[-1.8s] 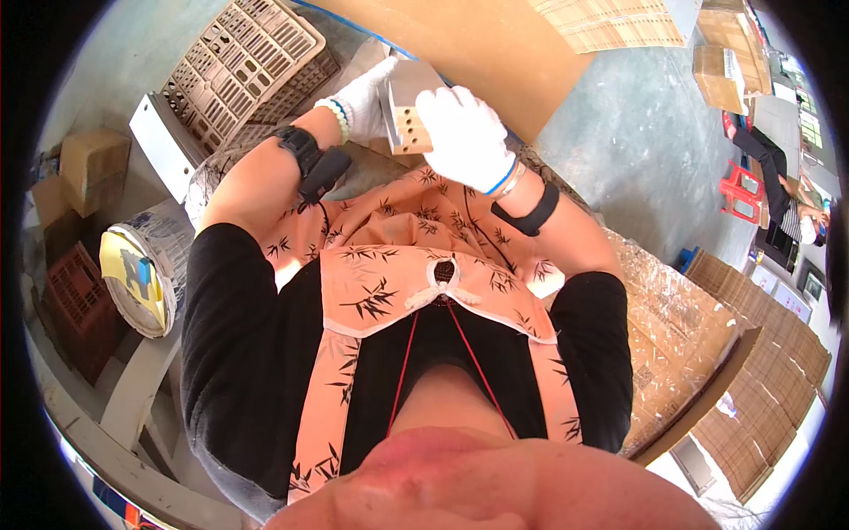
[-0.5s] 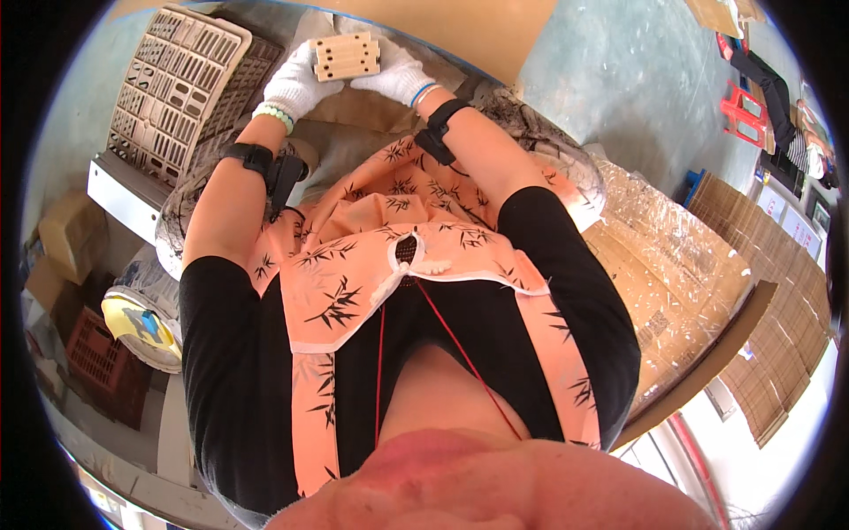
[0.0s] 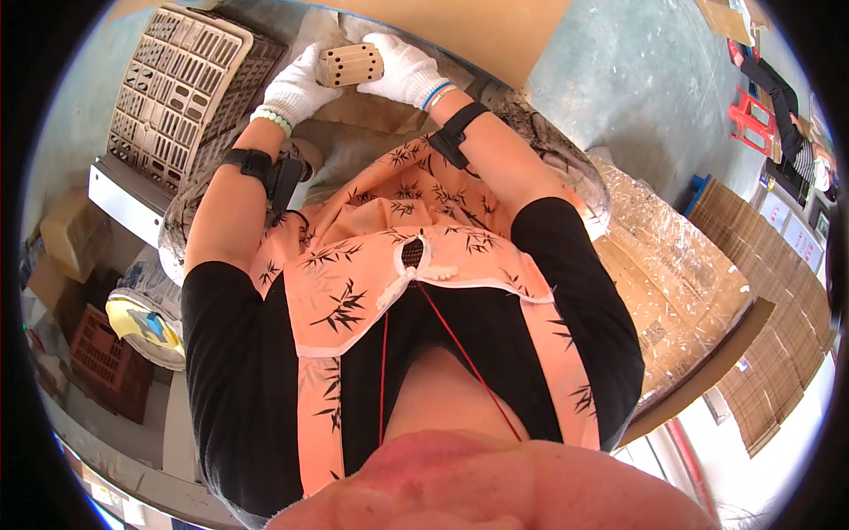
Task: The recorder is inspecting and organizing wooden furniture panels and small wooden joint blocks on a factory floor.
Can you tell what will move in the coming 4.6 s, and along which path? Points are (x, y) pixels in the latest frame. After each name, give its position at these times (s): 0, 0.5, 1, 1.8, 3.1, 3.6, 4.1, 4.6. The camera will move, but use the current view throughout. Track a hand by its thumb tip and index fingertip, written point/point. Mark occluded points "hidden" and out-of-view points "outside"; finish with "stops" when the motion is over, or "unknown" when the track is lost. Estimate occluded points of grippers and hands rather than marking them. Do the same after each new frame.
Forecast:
stack of grey wooden panels: (349, 65) (347, 65) (354, 64) (365, 70) (374, 66) (367, 77) (378, 72) (360, 47)
left hand: (341, 87)/(325, 48) (340, 85)/(333, 43) (348, 83)/(345, 41) (358, 86)/(354, 42) (375, 92)/(369, 43) (372, 97)/(367, 50) (335, 49)/(343, 57) (275, 13)/outside
right hand: (359, 88)/(364, 52) (358, 83)/(364, 45) (367, 82)/(372, 49) (379, 82)/(373, 44) (386, 84)/(385, 59) (383, 89)/(383, 67) (404, 88)/(399, 60) (386, 156)/(374, 136)

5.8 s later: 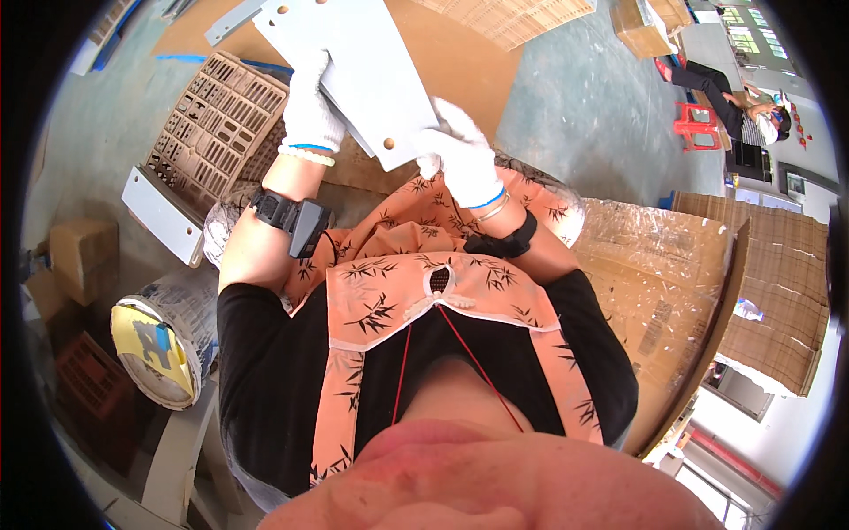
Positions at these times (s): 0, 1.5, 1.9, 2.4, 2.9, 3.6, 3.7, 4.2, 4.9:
stack of grey wooden panels: (352, 73) (274, 66) (241, 71) (301, 75) (287, 12) (288, 9) (296, 10) (311, 8) (316, 12)
grey wooden panel with holes: hidden (464, 93) (416, 106) (398, 101) (192, 150) (202, 119) (195, 119) (187, 165) (183, 197)
left hand: (323, 54)/(331, 41) (233, 45)/(243, 38) (197, 55)/(210, 43) (215, 28)/(234, 11) (216, 27)/(221, 3) (222, 16)/outside (224, 15)/outside (244, 2)/outside (249, 9)/outside
right hand: (425, 135)/(423, 104) (495, 135)/(452, 116) (423, 159)/(446, 120) (424, 134)/(412, 126) (260, 117)/(256, 117) outside/(311, 18) outside/(314, 18) (261, 125)/(243, 119) (284, 69)/(285, 89)

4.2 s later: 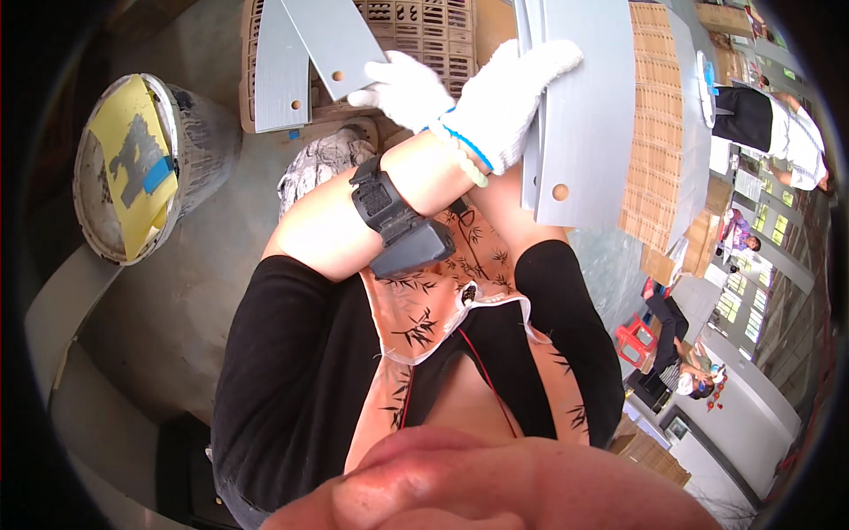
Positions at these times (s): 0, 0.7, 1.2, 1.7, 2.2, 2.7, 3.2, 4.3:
stack of grey wooden panels: (580, 106) (571, 104) (555, 126) (565, 152) (558, 143) (561, 86) (549, 65) (549, 87)
grey wooden panel with holes: (334, 33) (294, 51) stops
grey wooden panel with holes: hidden hidden hidden hidden (559, 199) (550, 226) (508, 199) (508, 193)
left hand: (585, 59)/(581, 61) (566, 53)/(564, 56) (569, 90)/(561, 84) (564, 122)/(558, 115) (572, 144)/(569, 137) (561, 90)/(553, 85) (555, 38)/(549, 38) (566, 55)/(557, 54)
right hand: (403, 77)/(392, 53) (479, 75)/(456, 82) (553, 216)/(566, 199) (548, 249)/(560, 230) (562, 257)/(535, 220) (554, 292)/(527, 257) (486, 239)/(515, 222) (481, 234)/(507, 220)

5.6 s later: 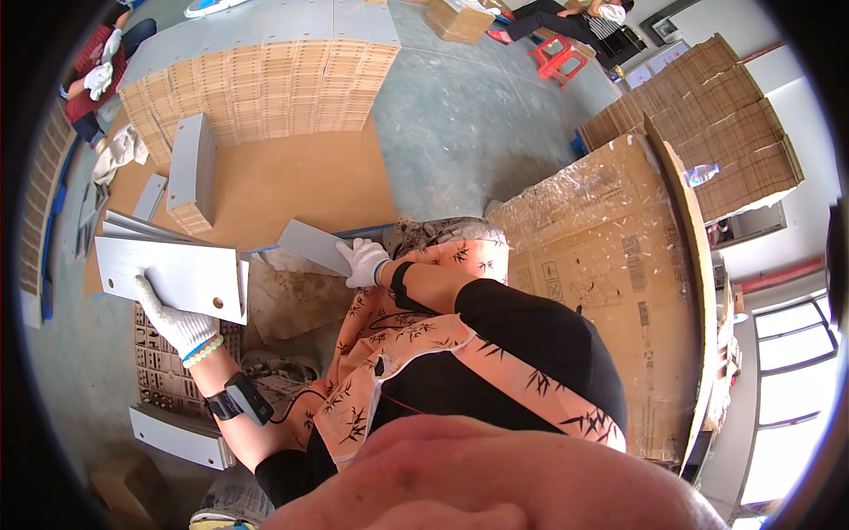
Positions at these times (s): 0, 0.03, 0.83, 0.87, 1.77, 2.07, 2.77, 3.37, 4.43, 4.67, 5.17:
stack of grey wooden panels: (171, 273) (171, 273) (176, 267) (175, 268) (183, 287) (164, 312) (164, 295) (178, 287) (244, 202) (248, 196) (190, 204)
grey wooden panel with holes: (316, 246) (316, 246) (309, 246) (306, 246) (178, 347) (172, 416) (180, 431) (167, 423) stops
left hand: (137, 278)/(152, 255) (137, 278)/(152, 255) (138, 278)/(153, 256) (138, 277)/(153, 254) (140, 305)/(139, 266) (134, 316)/(133, 280) (133, 313)/(140, 278) (138, 304)/(145, 273) (206, 193)/(215, 189) (207, 195)/(218, 188) (195, 209)/(208, 201)
right hand: (352, 283)/(344, 242) (352, 283)/(344, 242) (351, 271)/(340, 235) (348, 269)/(340, 236) (216, 307)/(213, 309) (187, 385)/(186, 384) (214, 414)/(196, 389) (222, 213)/(217, 235) (342, 181)/(325, 213) (335, 183)/(304, 233) (338, 200)/(308, 253)

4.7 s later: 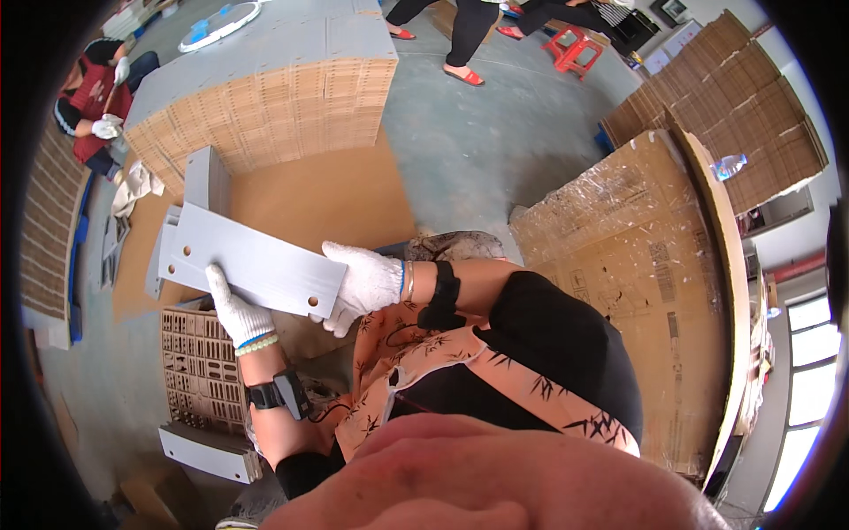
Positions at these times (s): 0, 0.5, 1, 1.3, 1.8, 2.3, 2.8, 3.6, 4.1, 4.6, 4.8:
stack of grey wooden panels: (248, 262) (199, 270) (180, 309) (184, 315) (187, 311) (188, 309) (191, 309) stops
grey wooden panel with holes: hidden (272, 276) (305, 248) (322, 256) stops
left hand: (211, 266)/(222, 249) (203, 279)/(216, 262) (187, 312)/(152, 324) (175, 319)/(152, 325) (149, 328)/(158, 311) (164, 315)/(166, 307) (188, 316)/(164, 314) (161, 315)/(176, 298) stops
right hand: (327, 243)/(302, 293) (330, 260)/(307, 312) (352, 270)/(349, 226) (366, 279)/(364, 237) (370, 284)/(368, 240) (370, 285)/(370, 244) (367, 288)/(367, 247) stops

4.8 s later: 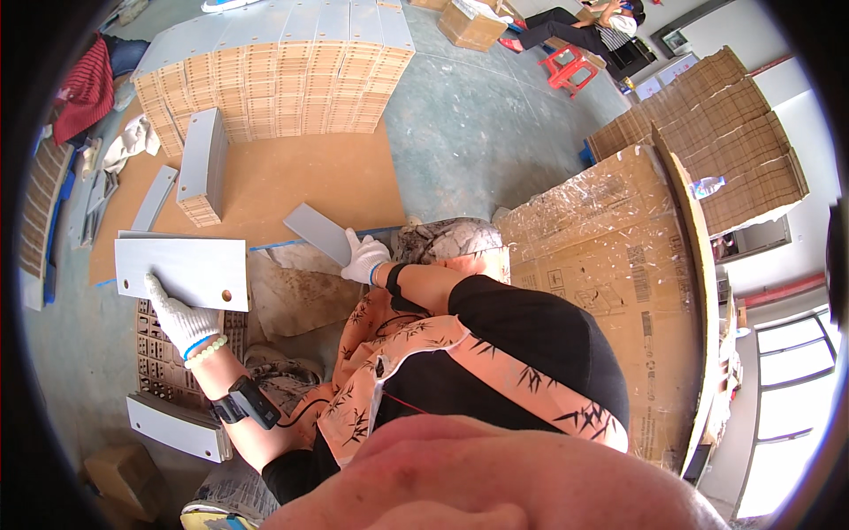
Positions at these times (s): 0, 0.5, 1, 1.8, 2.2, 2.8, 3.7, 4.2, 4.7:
stack of grey wooden panels: (180, 270) (181, 267) (185, 264) (217, 226) (166, 268) (168, 269) (239, 217) (269, 171) (263, 185)
grey wooden panel with holes: (320, 233) (322, 235) (309, 254) (145, 397) (163, 438) (166, 428) stops
left hand: (147, 274)/(162, 260) (148, 272)/(162, 259) (151, 266)/(167, 251) (176, 255)/(169, 224) (131, 303)/(146, 259) (130, 293)/(139, 254) (186, 227)/(209, 194) (221, 188)/(258, 149) (222, 183)/(229, 169)
right hand: (348, 273)/(355, 229) (350, 272)/(357, 229) (349, 270)/(351, 269) (163, 353)/(172, 349) (194, 418)/(201, 410) (204, 420)/(205, 402) (311, 220)/(303, 181) (345, 196)/(327, 173) (355, 187)/(334, 191)

